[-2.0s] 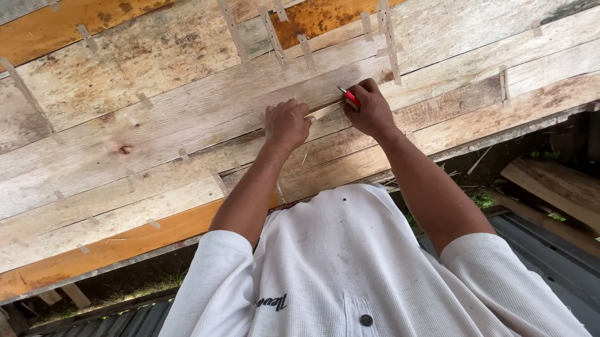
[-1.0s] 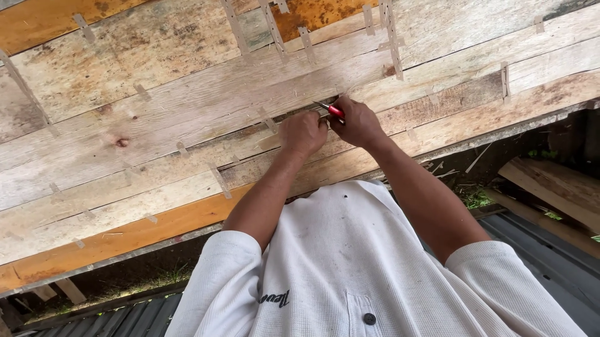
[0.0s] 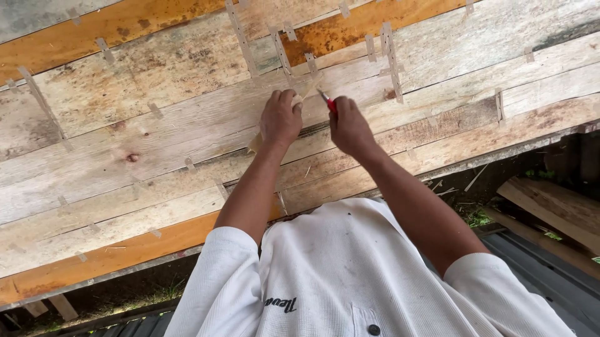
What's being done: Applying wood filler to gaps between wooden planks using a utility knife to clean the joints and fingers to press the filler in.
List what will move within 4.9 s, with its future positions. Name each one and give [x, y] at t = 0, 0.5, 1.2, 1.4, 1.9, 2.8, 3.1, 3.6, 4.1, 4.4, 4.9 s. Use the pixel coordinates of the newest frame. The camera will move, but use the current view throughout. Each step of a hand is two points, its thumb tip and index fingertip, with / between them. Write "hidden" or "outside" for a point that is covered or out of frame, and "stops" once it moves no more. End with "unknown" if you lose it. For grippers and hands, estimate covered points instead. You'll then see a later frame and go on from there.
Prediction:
red utility knife: [330, 104] [311, 107] [315, 117] [315, 117] [311, 113] [308, 112] [312, 118] [322, 105] [325, 121] [312, 98] outside
thin tapered wood veneer strip: [294, 105] [293, 108] [296, 115] [297, 116] [296, 117] [294, 117] [296, 116] [303, 114] [306, 141] [302, 123] [267, 123]
left hand: [298, 105]/[294, 94] [299, 103]/[296, 98] [302, 112]/[301, 111] [301, 111]/[300, 112] [299, 111]/[301, 114] [297, 112]/[300, 115] [299, 110]/[300, 112] [305, 115]/[302, 115] [304, 144]/[307, 139] [305, 122]/[300, 121] [264, 59]/[269, 63]
right hand: [332, 115]/[335, 110] [315, 123]/[319, 117] [319, 133]/[323, 127] [318, 132]/[322, 127] [314, 127]/[316, 124] [313, 126]/[315, 124] [315, 130]/[319, 129] [316, 115]/[317, 99] [317, 139]/[316, 131] [307, 114]/[316, 109] outside

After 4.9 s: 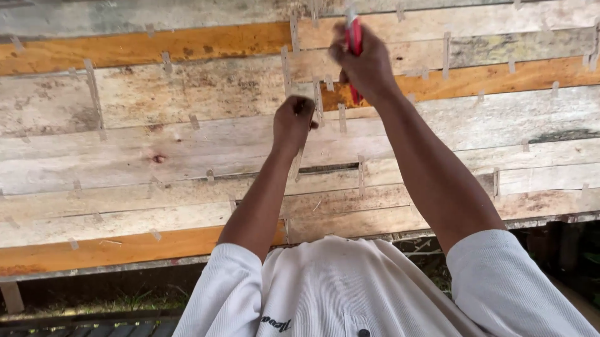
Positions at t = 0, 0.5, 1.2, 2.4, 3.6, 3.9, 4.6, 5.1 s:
red utility knife: [353, 39] [347, 120] [373, 173] [372, 166] [365, 163] [367, 163] [378, 151] [388, 161]
thin tapered wood veneer strip: [299, 154] [310, 174] [356, 174] [333, 167] [333, 167] [333, 167] [334, 163] [338, 157]
left hand: [311, 101]/[313, 105] [329, 133]/[332, 131] [355, 170]/[363, 165] [304, 172]/[301, 163] [308, 174]/[310, 170] [308, 174]/[308, 168] [306, 170]/[307, 168] [304, 166]/[295, 157]
right hand: [331, 49]/[334, 31] [337, 128]/[339, 131] [358, 177]/[361, 173] [361, 173]/[365, 163] [356, 172]/[359, 158] [357, 172]/[360, 157] [363, 156]/[366, 144] [368, 164]/[377, 150]

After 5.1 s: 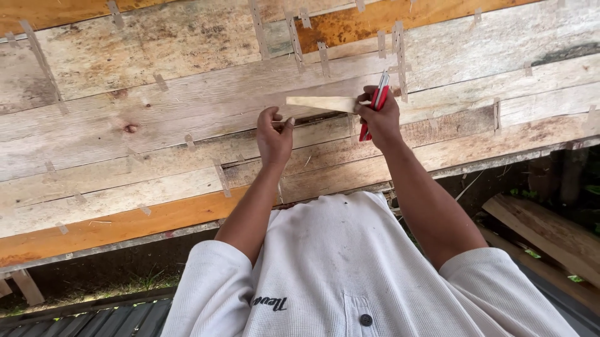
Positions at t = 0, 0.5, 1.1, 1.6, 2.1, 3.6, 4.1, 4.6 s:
red utility knife: [378, 101] [334, 52] [266, 16] [262, 31] [270, 148] [184, 210] [183, 211] [170, 208]
thin tapered wood veneer strip: [323, 103] [281, 46] [220, 13] [214, 35] [235, 166] [188, 214] [188, 214] [201, 214]
left hand: [289, 118]/[277, 109] [247, 40]/[240, 35] [191, 1]/outside [186, 35]/[180, 29] [200, 174]/[200, 170] [201, 218]/[176, 215] [200, 217]/[174, 216] [186, 224]/[174, 218]
right hand: [357, 107]/[366, 90] [310, 61]/[320, 44] [250, 33]/[254, 20] [254, 47]/[252, 36] [270, 163]/[265, 151] [193, 213]/[195, 207] [192, 217]/[195, 208] [177, 220]/[166, 201]

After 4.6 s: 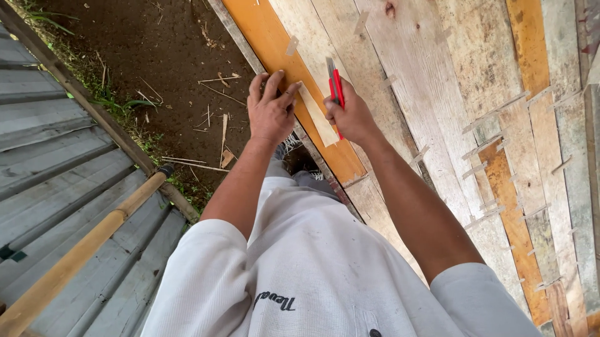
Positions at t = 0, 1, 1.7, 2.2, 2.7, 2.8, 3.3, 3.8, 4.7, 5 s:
red utility knife: [336, 89] [315, 102] [313, 101] [311, 98] [314, 99] [312, 100] [311, 102] [316, 110] [326, 133] [330, 141]
thin tapered wood veneer strip: [318, 116] [308, 102] [307, 100] [306, 100] [307, 99] [307, 99] [305, 100] [309, 105] [314, 110] [318, 114]
left hand: [294, 101]/[299, 86] [302, 111]/[298, 85] [301, 109]/[298, 85] [300, 105]/[297, 84] [300, 105]/[297, 85] [301, 104]/[297, 85] [300, 100]/[296, 85] [301, 97]/[295, 87] [299, 101]/[296, 87] [297, 104]/[297, 89]
right hand: [329, 104]/[335, 79] [312, 118]/[320, 104] [310, 116]/[318, 107] [310, 116]/[320, 104] [310, 116]/[320, 108] [310, 117]/[319, 109] [309, 120]/[320, 111] [317, 128]/[322, 120] [329, 153]/[335, 136] [332, 160]/[337, 147]

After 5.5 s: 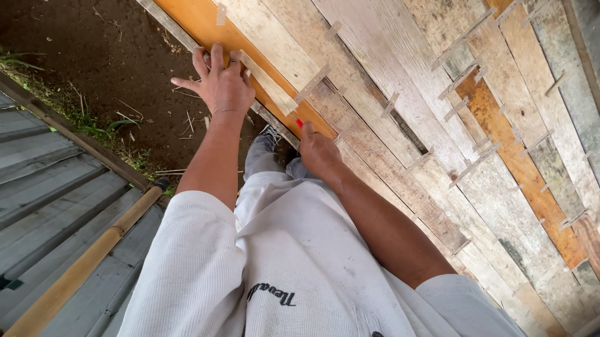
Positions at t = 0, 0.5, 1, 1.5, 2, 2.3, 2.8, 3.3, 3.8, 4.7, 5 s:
red utility knife: [299, 123] [306, 130] [288, 94] [293, 75] [342, 60] [343, 56] [343, 58] [339, 43] [288, 86] [410, 75] [434, 83]
thin tapered wood veneer strip: [269, 85] [271, 86] [266, 83] [259, 68] [315, 39] [320, 49] [313, 47] [294, 48] [249, 46] [371, 53] [410, 64]
left hand: [244, 78]/[239, 62] [247, 76]/[240, 56] [251, 76]/[238, 55] [258, 78]/[240, 62] [301, 47]/[306, 56] [317, 61]/[312, 67] [304, 56]/[308, 62] [287, 61]/[292, 61] [238, 33]/[237, 37] [355, 27]/[352, 17] [391, 43]/[392, 39]
right hand: [301, 141]/[305, 133] [311, 150]/[313, 140] [286, 109]/[295, 93] [278, 93]/[291, 85] [315, 64]/[331, 61] [322, 72]/[338, 67] [314, 66]/[334, 60] [324, 70]/[336, 61] [269, 107]/[278, 93] [383, 86]/[399, 70] [410, 88]/[433, 88]

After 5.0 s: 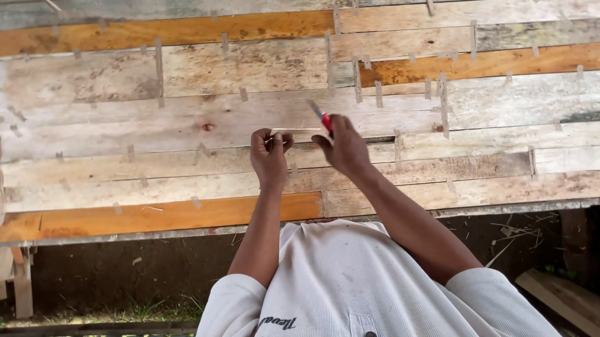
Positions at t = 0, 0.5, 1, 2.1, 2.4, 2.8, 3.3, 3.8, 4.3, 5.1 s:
red utility knife: [325, 122] [309, 134] [302, 133] [413, 152] [412, 134] [405, 134] [403, 135] [401, 135] [412, 135] [408, 133]
thin tapered wood veneer strip: [298, 131] [299, 126] [294, 128] [367, 159] [367, 141] [364, 143] [364, 143] [369, 142] [379, 141] [379, 141]
left hand: [276, 135]/[274, 134] [285, 137]/[286, 136] [282, 138]/[283, 137] [337, 163]/[335, 153] [338, 152]/[337, 138] [338, 150]/[338, 144] [336, 150]/[339, 145] [359, 160]/[361, 139] [367, 171]/[367, 143] [365, 169]/[368, 145]
right hand: [315, 139]/[329, 123] [319, 148]/[315, 130] [317, 145]/[308, 126] [399, 156]/[404, 155] [398, 138]/[405, 139] [395, 138]/[405, 138] [393, 139]/[403, 138] [393, 142]/[403, 141] [396, 141]/[410, 144] [397, 140]/[406, 140]

